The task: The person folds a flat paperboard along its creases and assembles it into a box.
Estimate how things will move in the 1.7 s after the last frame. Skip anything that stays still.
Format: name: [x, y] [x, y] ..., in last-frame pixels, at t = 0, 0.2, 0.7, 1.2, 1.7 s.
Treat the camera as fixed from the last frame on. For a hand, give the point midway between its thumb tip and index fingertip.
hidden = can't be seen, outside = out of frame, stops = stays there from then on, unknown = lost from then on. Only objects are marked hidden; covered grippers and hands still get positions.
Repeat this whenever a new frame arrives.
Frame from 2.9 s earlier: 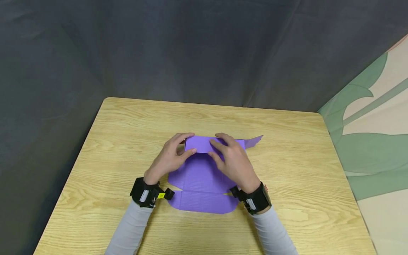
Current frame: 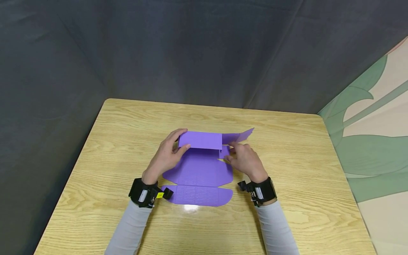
right hand: [231, 151] [232, 150] [234, 147] [233, 145] [231, 143]

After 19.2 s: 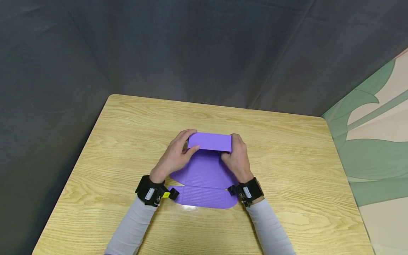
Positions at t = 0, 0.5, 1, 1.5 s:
purple paperboard box: [207, 163] [208, 164] [211, 171] [211, 171]
left hand: [202, 139] [203, 140] [208, 150] [205, 150]

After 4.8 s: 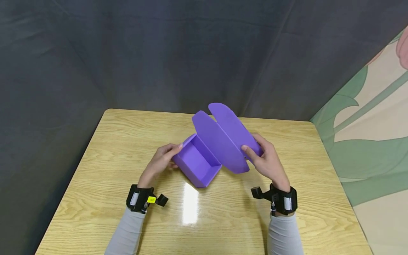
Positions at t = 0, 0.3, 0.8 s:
purple paperboard box: [213, 147] [213, 148] [208, 138]

